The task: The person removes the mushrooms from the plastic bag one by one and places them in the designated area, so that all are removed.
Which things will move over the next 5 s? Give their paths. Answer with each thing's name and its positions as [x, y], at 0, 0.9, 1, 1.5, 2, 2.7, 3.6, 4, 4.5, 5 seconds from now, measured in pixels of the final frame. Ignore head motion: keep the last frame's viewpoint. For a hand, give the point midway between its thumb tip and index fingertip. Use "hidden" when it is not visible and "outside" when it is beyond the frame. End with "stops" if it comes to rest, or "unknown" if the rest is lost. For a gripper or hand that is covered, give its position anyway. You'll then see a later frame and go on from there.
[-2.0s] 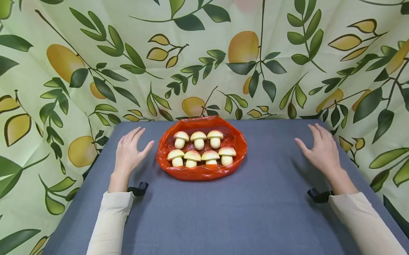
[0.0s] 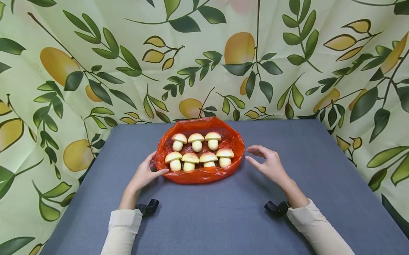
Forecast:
cream mushroom with reddish cap: [225, 157] [225, 157] [225, 157] [224, 156] [224, 157] [226, 152] [237, 145] [242, 144] [250, 143] [254, 141]
right hand: [251, 155] [227, 151] [226, 151] [226, 152] [227, 154] [230, 149] [242, 142] [248, 140] [255, 139] [259, 137]

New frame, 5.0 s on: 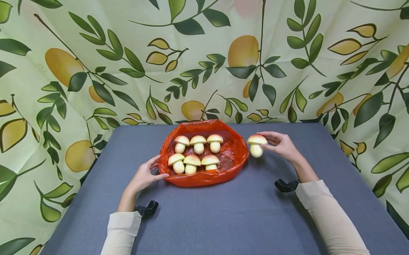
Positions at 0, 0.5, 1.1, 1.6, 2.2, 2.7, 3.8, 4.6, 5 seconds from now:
right hand: [262, 141] [263, 141] [263, 142] [263, 142] [262, 143] [262, 143] [265, 139] [254, 147] [247, 153]

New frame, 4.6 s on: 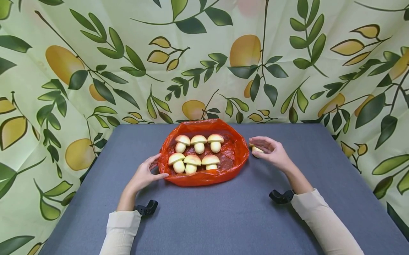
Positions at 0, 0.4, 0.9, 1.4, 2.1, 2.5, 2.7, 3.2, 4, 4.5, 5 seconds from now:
cream mushroom with reddish cap: [211, 162] [211, 162] [211, 162] [211, 162] [211, 162] [210, 163] [211, 162] [210, 163] [214, 160] [218, 158] [224, 156]
right hand: [255, 147] [248, 153] [236, 156] [225, 158] [215, 158] [213, 160] [213, 161] [212, 162] [216, 157] [220, 155] [226, 153]

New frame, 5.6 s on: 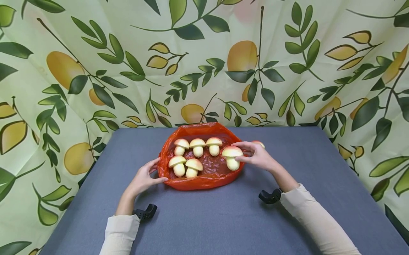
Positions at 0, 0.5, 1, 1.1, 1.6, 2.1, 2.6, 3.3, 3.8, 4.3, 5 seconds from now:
cream mushroom with reddish cap: [232, 157] [241, 157] [249, 157] [252, 157] [260, 155] [268, 154] [272, 152] stops
right hand: [236, 153] [244, 154] [255, 154] [257, 153] [265, 152] [273, 150] [278, 148] stops

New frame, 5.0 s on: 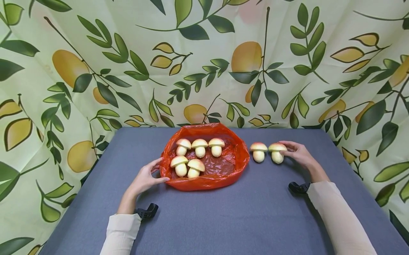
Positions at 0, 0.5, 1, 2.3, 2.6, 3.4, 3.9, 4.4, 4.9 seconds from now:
right hand: [282, 147] [281, 147] [282, 146] [283, 144] [279, 145] [262, 154] [252, 159] [239, 163] [225, 164]

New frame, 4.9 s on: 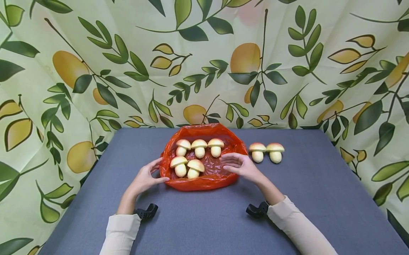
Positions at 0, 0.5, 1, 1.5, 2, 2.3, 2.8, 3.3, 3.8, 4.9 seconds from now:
cream mushroom with reddish cap: [194, 169] [194, 169] [194, 169] [194, 169] [194, 168] [194, 168] [196, 167] [198, 164] [202, 159] [218, 159]
right hand: [224, 164] [214, 164] [206, 165] [201, 166] [199, 168] [199, 168] [200, 166] [202, 162] [207, 156] [223, 155]

